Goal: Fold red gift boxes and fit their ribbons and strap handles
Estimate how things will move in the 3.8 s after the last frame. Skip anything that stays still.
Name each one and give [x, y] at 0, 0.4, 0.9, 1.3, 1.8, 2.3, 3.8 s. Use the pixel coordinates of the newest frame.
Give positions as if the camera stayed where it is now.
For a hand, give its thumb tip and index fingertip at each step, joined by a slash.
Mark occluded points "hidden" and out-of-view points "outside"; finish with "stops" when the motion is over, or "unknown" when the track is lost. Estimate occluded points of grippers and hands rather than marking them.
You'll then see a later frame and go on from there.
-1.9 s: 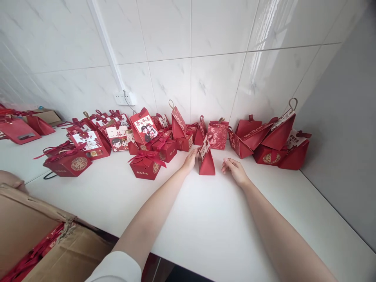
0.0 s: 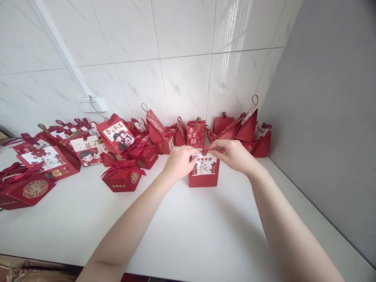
red gift box with white illustrated flap: [204, 171] [204, 171] [195, 175] [195, 176] [194, 176] [194, 173] [195, 178]
left hand: [198, 156]/[202, 154] [196, 155]/[202, 154] [189, 158]/[194, 157] [185, 158]/[192, 159] [187, 156]/[193, 157] [191, 158]/[193, 155] [193, 165]/[194, 163]
right hand: [212, 152]/[208, 153] [211, 152]/[207, 154] [203, 157]/[200, 158] [200, 158]/[200, 156] [200, 155]/[199, 157] [199, 160]/[200, 157] [199, 163]/[200, 166]

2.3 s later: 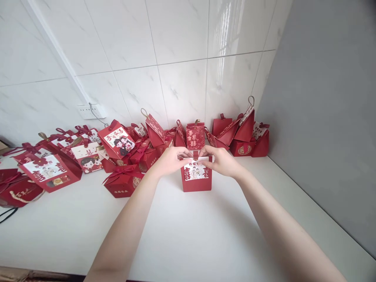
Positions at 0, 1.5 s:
left hand: [192, 159]/[194, 157] [195, 166]/[196, 164]
right hand: [200, 160]/[201, 157] [200, 163]/[201, 167]

